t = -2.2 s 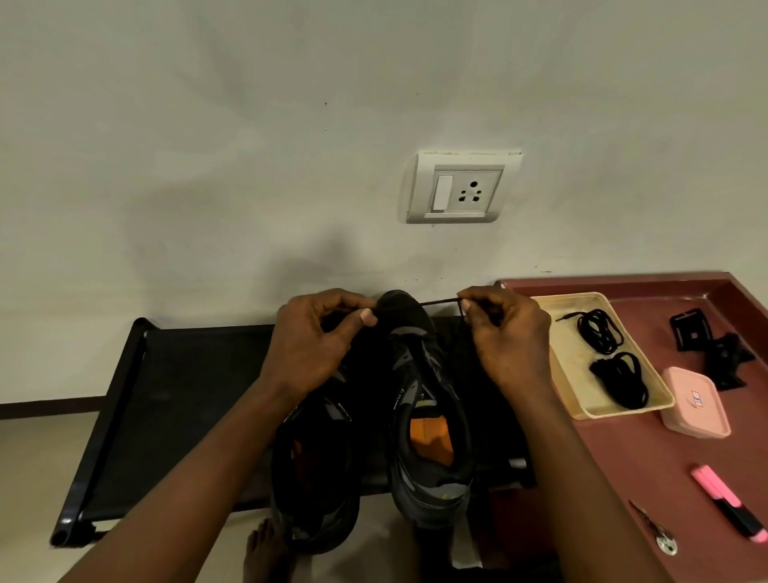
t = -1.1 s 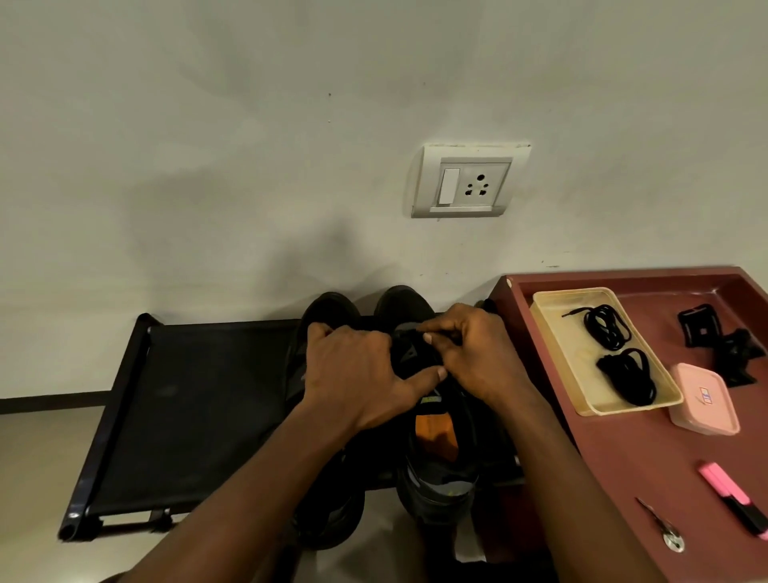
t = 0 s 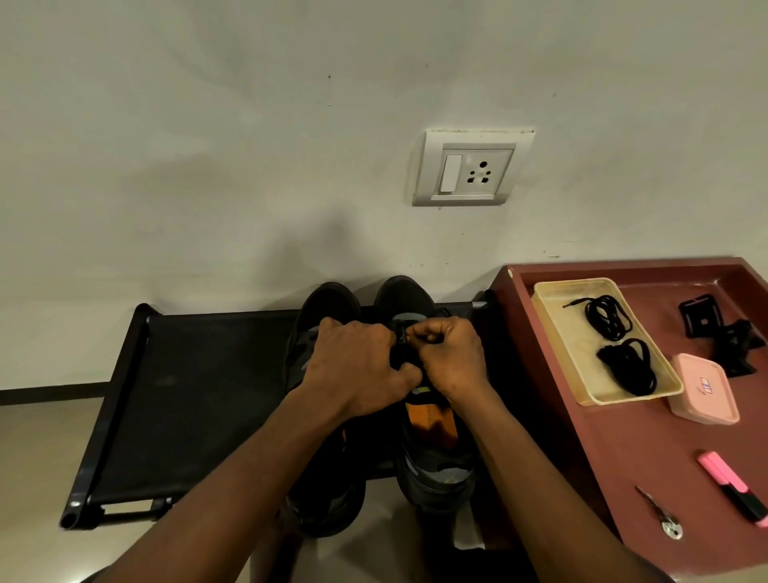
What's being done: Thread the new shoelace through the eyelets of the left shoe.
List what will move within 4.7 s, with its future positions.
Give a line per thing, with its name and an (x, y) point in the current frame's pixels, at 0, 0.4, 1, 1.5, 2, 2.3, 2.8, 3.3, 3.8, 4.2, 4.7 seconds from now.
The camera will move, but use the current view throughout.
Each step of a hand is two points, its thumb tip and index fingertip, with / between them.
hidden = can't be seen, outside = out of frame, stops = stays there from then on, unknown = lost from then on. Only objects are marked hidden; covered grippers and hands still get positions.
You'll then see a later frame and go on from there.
black shoelace: (409, 335) (411, 335) (406, 335) (408, 333) (366, 308) (343, 289) (404, 336) (365, 308) (397, 327) (404, 337) (368, 295)
left hand: (416, 357)/(385, 367) (426, 361)/(387, 369) (402, 323)/(400, 317) (395, 325)/(394, 326) (309, 276)/(315, 277) (272, 255)/(283, 256) (394, 335)/(399, 321) (321, 277)/(328, 276) (367, 274)/(366, 282) (393, 323)/(390, 324) (330, 260)/(336, 267)
right hand: (408, 338)/(403, 336) (418, 342)/(404, 341) (423, 346)/(409, 347) (417, 340)/(405, 336) (413, 336)/(408, 346) (413, 336)/(409, 344) (413, 336)/(407, 337) (413, 335)/(411, 333) (415, 335)/(414, 333) stops

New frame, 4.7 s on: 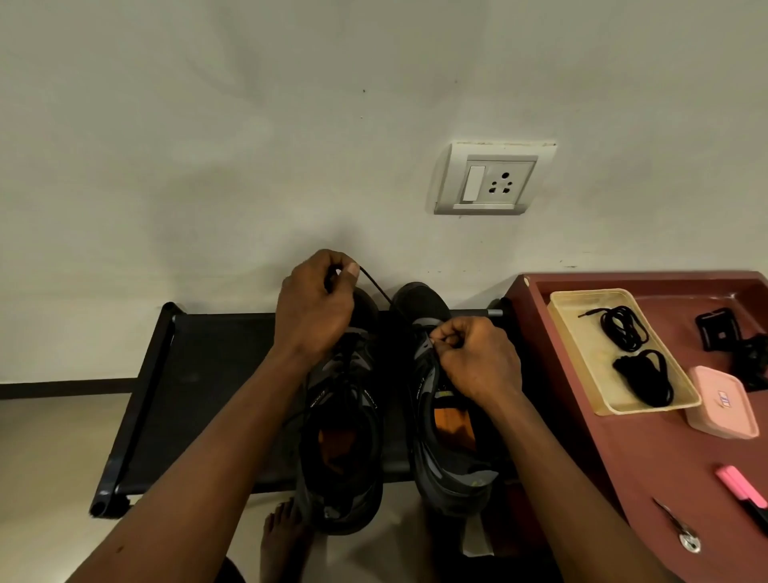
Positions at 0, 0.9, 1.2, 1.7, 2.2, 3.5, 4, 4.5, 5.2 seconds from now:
black shoelace: (389, 299) (344, 294) (341, 327) (415, 342) (462, 347) (461, 347) (454, 341) (469, 352) (475, 345)
left hand: (354, 264)/(359, 272) (261, 244)/(270, 255) (283, 273)/(292, 272) (384, 317)/(392, 300) (449, 346)/(449, 333) (455, 343)/(455, 334) (441, 347)/(455, 330) (465, 347)/(455, 340) (466, 350)/(453, 335)
right hand: (437, 338)/(432, 338) (457, 357)/(462, 354) (448, 358)/(457, 349) (450, 367)/(457, 358) (474, 344)/(468, 346) (471, 348)/(465, 346) (472, 352)/(458, 335) (473, 346)/(470, 349) (496, 333)/(492, 321)

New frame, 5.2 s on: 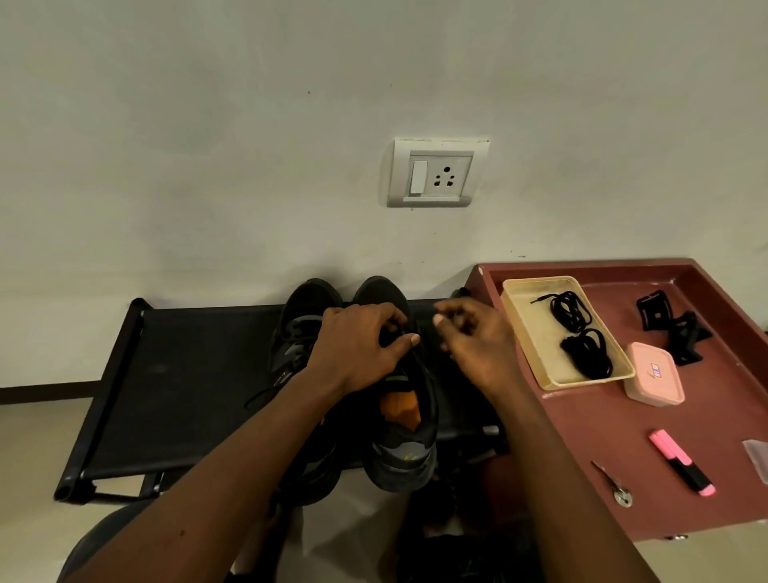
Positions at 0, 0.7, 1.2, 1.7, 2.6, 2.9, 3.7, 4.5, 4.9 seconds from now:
black shoelace: (427, 327) (451, 294) (424, 322) (425, 322) (418, 333) (433, 333) (424, 322) (402, 291) (386, 333)
left hand: (416, 330)/(406, 318) (416, 342)/(401, 321) (416, 341)/(399, 309) (417, 339)/(396, 301) (416, 337)/(394, 297) (415, 336)/(392, 298) (410, 343)/(392, 302) (323, 300)/(338, 289) (315, 311)/(323, 307)
right hand: (446, 315)/(442, 305) (469, 285)/(465, 285) (435, 308)/(424, 315) (430, 312)/(425, 314) (421, 327)/(419, 341) (449, 320)/(442, 339) (441, 312)/(439, 310) (461, 285)/(462, 271) (446, 331)/(447, 309)

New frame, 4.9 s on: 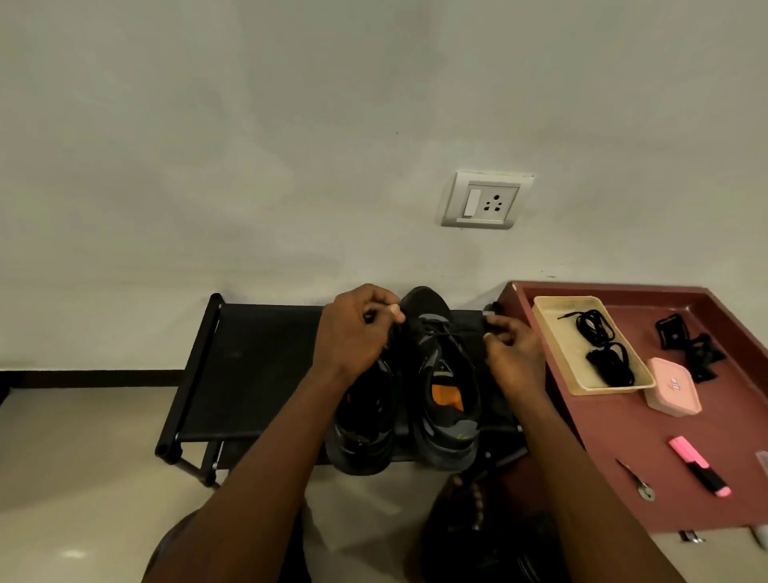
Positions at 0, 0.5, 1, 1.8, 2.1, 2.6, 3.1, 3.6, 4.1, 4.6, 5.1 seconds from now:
black shoelace: (442, 331) (436, 330) (461, 322) (445, 319) (447, 330) (443, 334) (434, 335) (433, 338) (431, 334) (415, 319) (405, 298)
left hand: (388, 306)/(395, 303) (424, 331)/(428, 322) (425, 309)/(426, 305) (446, 316)/(437, 304) (456, 337)/(432, 325) (430, 338)/(422, 315) (429, 341)/(427, 316) (433, 343)/(430, 319) (428, 322)/(428, 316) (389, 297)/(391, 296) (374, 274)/(379, 274)
right hand: (490, 334)/(490, 315) (451, 333)/(441, 316) (505, 318)/(505, 298) (451, 323)/(446, 315) (448, 329)/(443, 323) (445, 332)/(442, 336) (434, 334)/(432, 334) (426, 336)/(425, 332) (430, 335)/(427, 334) (435, 335)/(433, 338) (438, 332)/(432, 332)

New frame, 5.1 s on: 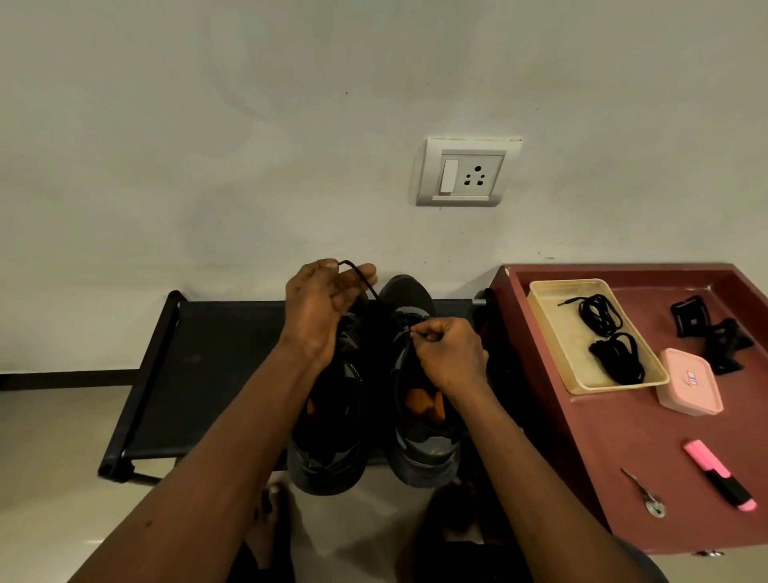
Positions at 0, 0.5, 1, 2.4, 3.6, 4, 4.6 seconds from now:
black shoelace: (373, 292) (404, 330) (367, 298) (380, 308) (367, 299) (374, 317) (412, 310)
left hand: (335, 266)/(338, 266) (397, 324)/(397, 326) (315, 263)/(327, 273) (355, 266)/(362, 272) (341, 284)/(359, 259) (352, 292)/(366, 266) (397, 299)/(398, 274)
right hand: (415, 329)/(409, 328) (411, 332)/(407, 328) (412, 329)/(412, 326) (417, 331)/(421, 307) (410, 308)/(412, 294) (385, 327)/(384, 315) (420, 312)/(413, 297)

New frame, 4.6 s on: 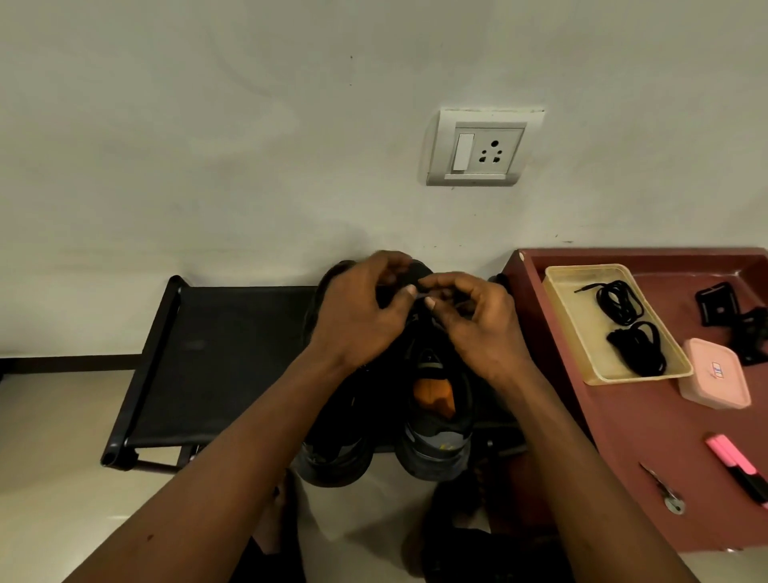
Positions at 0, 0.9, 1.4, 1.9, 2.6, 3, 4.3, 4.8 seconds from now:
black shoelace: (421, 297) (445, 323) (450, 326) (448, 326) (479, 314) (448, 327) (445, 323) (454, 310)
left hand: (405, 286)/(406, 259) (434, 321)/(432, 326) (439, 326)/(437, 334) (438, 328)/(440, 329) (434, 327)/(439, 325) (436, 328)/(439, 327) (436, 324)/(435, 322) (435, 319)/(439, 316)
right hand: (430, 299)/(422, 284) (459, 328)/(456, 314) (458, 329)/(454, 319) (454, 326)/(448, 328) (513, 277)/(508, 274) (456, 331)/(449, 330) (454, 329)/(443, 321) (470, 297)/(466, 297)

